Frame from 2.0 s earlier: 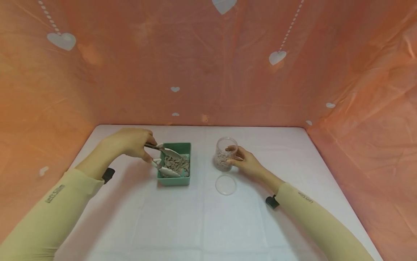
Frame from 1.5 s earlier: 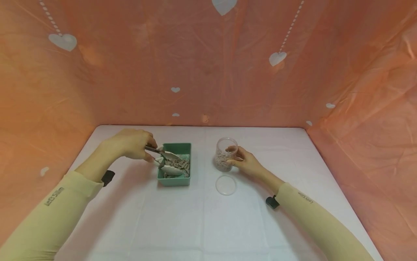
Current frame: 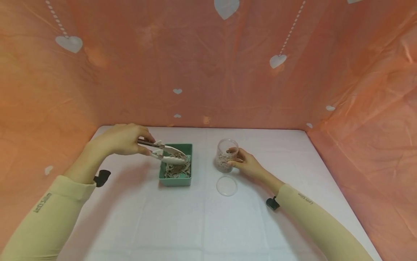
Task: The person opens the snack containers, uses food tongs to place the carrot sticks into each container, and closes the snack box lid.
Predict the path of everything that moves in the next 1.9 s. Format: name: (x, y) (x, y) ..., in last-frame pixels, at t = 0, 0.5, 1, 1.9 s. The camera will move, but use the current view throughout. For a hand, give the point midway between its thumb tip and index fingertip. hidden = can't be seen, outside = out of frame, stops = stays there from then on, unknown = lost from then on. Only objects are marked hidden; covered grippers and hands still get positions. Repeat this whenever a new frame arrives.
metal food tongs with white tips: (160, 150) (160, 148) (163, 142) (196, 134)
bunch of brown snack sticks: (179, 157) (180, 153) (184, 148) (218, 139)
left hand: (150, 150) (151, 147) (153, 142) (186, 133)

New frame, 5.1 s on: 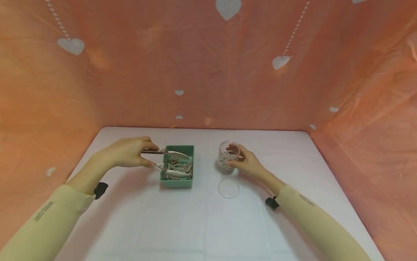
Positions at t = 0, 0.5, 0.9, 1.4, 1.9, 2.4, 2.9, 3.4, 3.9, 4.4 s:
metal food tongs with white tips: (163, 159) (167, 160) (167, 161) (167, 160) (167, 160) (164, 156) (162, 153) (164, 146) (187, 136) (207, 137)
bunch of brown snack sticks: hidden hidden hidden hidden hidden (181, 161) (180, 158) (183, 150) (208, 140) (226, 142)
left hand: (154, 159) (159, 162) (160, 161) (159, 160) (159, 161) (154, 155) (152, 154) (154, 146) (177, 136) (195, 137)

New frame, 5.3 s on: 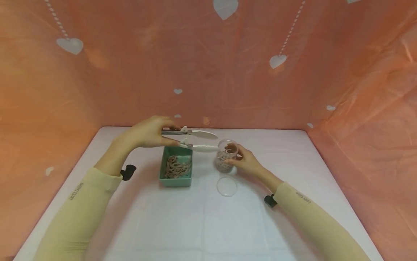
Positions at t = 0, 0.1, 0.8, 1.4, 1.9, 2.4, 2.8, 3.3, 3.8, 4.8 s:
metal food tongs with white tips: (187, 138) (181, 139) (156, 155) (161, 159) (163, 159) (163, 159) (162, 160) (161, 159) (160, 152) (163, 146)
bunch of brown snack sticks: hidden hidden hidden hidden hidden hidden hidden (175, 168) (176, 161) (181, 152)
left hand: (177, 138) (171, 140) (147, 157) (154, 160) (153, 159) (154, 160) (152, 161) (150, 160) (150, 153) (154, 146)

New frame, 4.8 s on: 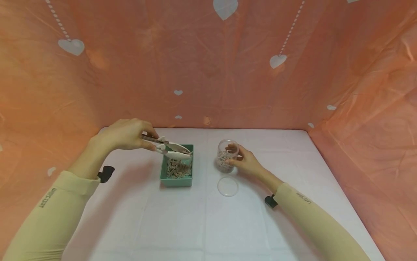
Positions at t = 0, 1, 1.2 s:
metal food tongs with white tips: (164, 146) (199, 130) (209, 128)
bunch of brown snack sticks: (182, 152) (219, 138) (228, 136)
left hand: (154, 146) (187, 130) (197, 129)

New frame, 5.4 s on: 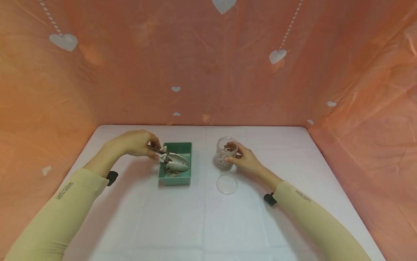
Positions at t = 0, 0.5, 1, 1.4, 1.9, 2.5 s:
metal food tongs with white tips: (165, 155) (165, 155) (160, 147) (161, 145) (174, 134) (203, 128)
bunch of brown snack sticks: hidden hidden (179, 153) (180, 150) (192, 141) (222, 135)
left hand: (157, 155) (155, 156) (152, 148) (152, 144) (164, 134) (192, 129)

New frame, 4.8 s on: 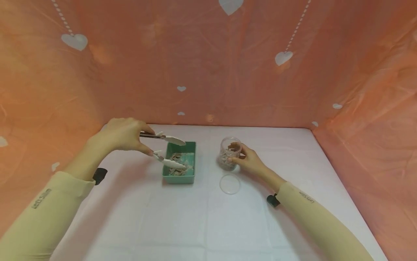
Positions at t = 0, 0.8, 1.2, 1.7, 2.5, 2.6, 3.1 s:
metal food tongs with white tips: (160, 144) (164, 152) stops
left hand: (151, 146) (156, 152) (155, 152) (157, 153) (153, 149) stops

